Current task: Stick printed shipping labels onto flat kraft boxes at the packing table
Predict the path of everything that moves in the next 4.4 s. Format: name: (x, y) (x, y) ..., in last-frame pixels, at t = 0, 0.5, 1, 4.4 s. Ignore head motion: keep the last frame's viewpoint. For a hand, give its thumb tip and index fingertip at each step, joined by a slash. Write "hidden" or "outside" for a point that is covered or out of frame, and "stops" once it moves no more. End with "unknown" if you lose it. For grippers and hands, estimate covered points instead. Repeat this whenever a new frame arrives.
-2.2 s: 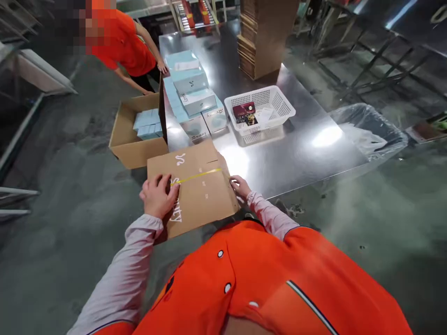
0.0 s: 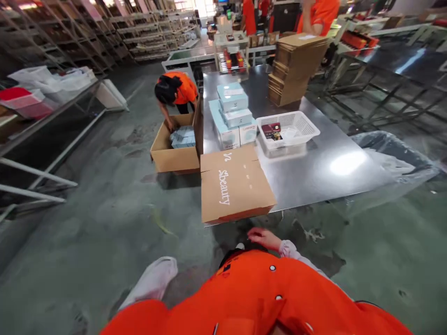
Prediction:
yellow plastic strap: hidden outside (378, 185) hidden
white printed paper label: (233, 91) (233, 91) (233, 91) (241, 111)
right hand: (250, 239)/(248, 237) (368, 244)/(346, 222) (418, 198)/(405, 207) (247, 102)/(244, 101)

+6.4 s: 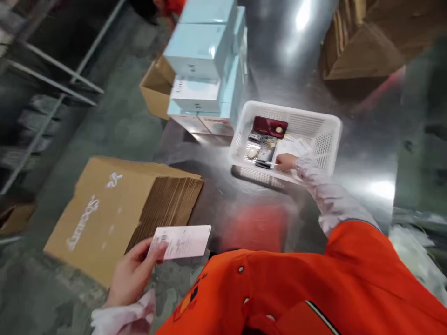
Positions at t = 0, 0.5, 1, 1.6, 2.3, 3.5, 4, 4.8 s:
white printed paper label: (181, 242) (69, 248) (66, 243) stops
white pen with black cap: hidden (219, 165) outside (28, 225) (49, 216) (51, 213) (49, 210) (47, 211)
left hand: (170, 242)/(167, 244) (33, 259)/(53, 244) (60, 252)/(71, 240) (54, 252)/(69, 240) (57, 249)/(69, 239) stops

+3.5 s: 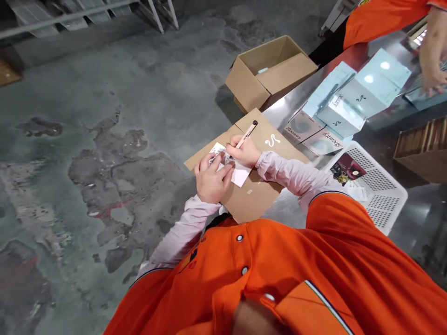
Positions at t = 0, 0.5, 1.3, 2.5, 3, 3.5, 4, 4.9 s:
white printed paper label: (231, 165) (232, 165) (233, 166) (233, 166) (233, 165) (233, 166) (233, 167) (238, 189)
white pen with black cap: (245, 137) (251, 135) (247, 134) (249, 132) (248, 130) (249, 130) (260, 123) (245, 208)
left hand: (231, 169)/(234, 165) (232, 169)/(234, 165) (232, 169)/(235, 164) (233, 169)/(235, 164) (232, 169)/(235, 164) (232, 169)/(235, 164) (232, 171)/(233, 165) (248, 194)/(232, 177)
right hand: (225, 146)/(237, 151) (228, 143)/(239, 149) (227, 143)/(239, 148) (229, 141)/(241, 147) (231, 143)/(241, 146) (232, 140)/(242, 145) (238, 127)/(240, 135) (246, 193)/(246, 189)

